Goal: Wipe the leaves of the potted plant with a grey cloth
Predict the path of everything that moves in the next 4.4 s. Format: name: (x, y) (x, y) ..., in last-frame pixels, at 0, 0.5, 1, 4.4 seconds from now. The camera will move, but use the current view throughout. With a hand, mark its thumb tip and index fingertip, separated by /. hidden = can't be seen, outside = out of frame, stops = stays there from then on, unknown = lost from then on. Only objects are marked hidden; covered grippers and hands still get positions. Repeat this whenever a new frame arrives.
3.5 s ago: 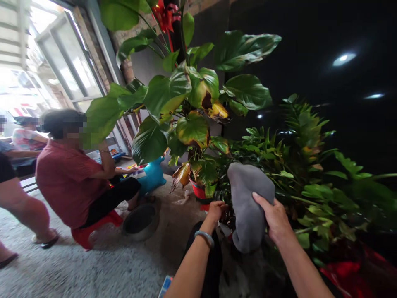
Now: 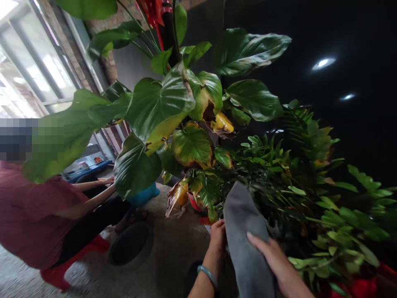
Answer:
grey cloth: (248, 242) (250, 253) (252, 265) (258, 282)
left hand: (233, 222)/(231, 225) (234, 222)/(231, 218) (234, 231)/(232, 230) (237, 238)/(235, 232)

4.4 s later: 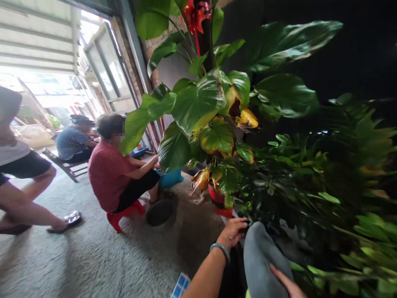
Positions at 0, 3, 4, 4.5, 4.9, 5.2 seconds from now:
grey cloth: (265, 263) (278, 232) (235, 233) (258, 207) (263, 216) (260, 264)
right hand: (278, 271)/(276, 263) (275, 219)/(273, 214) (234, 234)/(237, 234) (256, 214)/(255, 216) (264, 219)/(262, 218) (264, 252)/(261, 254)

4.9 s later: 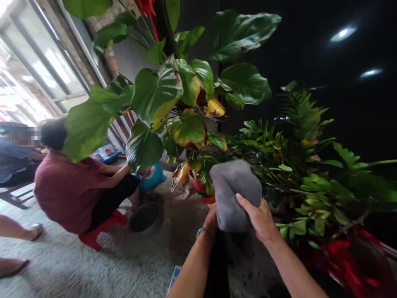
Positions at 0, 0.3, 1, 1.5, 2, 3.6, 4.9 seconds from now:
grey cloth: (236, 195) (237, 236) (290, 192) (286, 192) (277, 185) (224, 181) (246, 231)
right hand: (236, 197)/(236, 197) (239, 224)/(238, 227) (289, 192)/(291, 190) (285, 192)/(286, 190) (276, 188)/(278, 186) (227, 189)/(227, 189) (250, 214)/(249, 215)

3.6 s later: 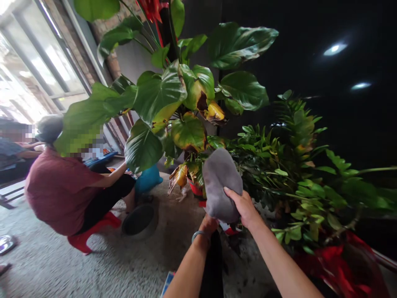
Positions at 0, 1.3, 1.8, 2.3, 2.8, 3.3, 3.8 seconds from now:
grey cloth: (222, 185) (243, 235) (252, 239) (261, 237) (254, 245) (255, 244) (250, 232)
right hand: (225, 192)/(224, 193) (247, 218)/(246, 219) (256, 220)/(256, 220) (267, 217)/(266, 218) (260, 224)/(259, 224) (262, 223)/(260, 228) (257, 219)/(255, 221)

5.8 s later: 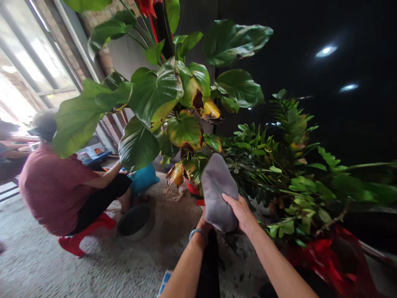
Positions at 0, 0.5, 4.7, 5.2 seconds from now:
grey cloth: (220, 193) (224, 194) (258, 211) (255, 210)
right hand: (223, 196)/(222, 197) (227, 194)/(227, 196) (263, 199)/(262, 198) (260, 200)/(259, 199)

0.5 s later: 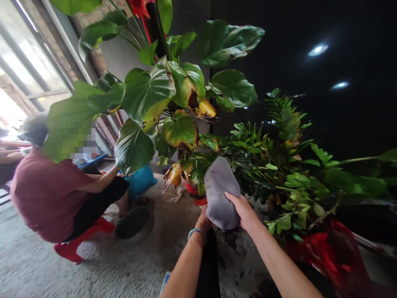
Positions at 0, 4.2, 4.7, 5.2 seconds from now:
grey cloth: (222, 193) (255, 208) (252, 207) (247, 219)
right hand: (224, 193)/(224, 195) (260, 196)/(259, 195) (257, 198)/(256, 197) (251, 203)/(252, 205)

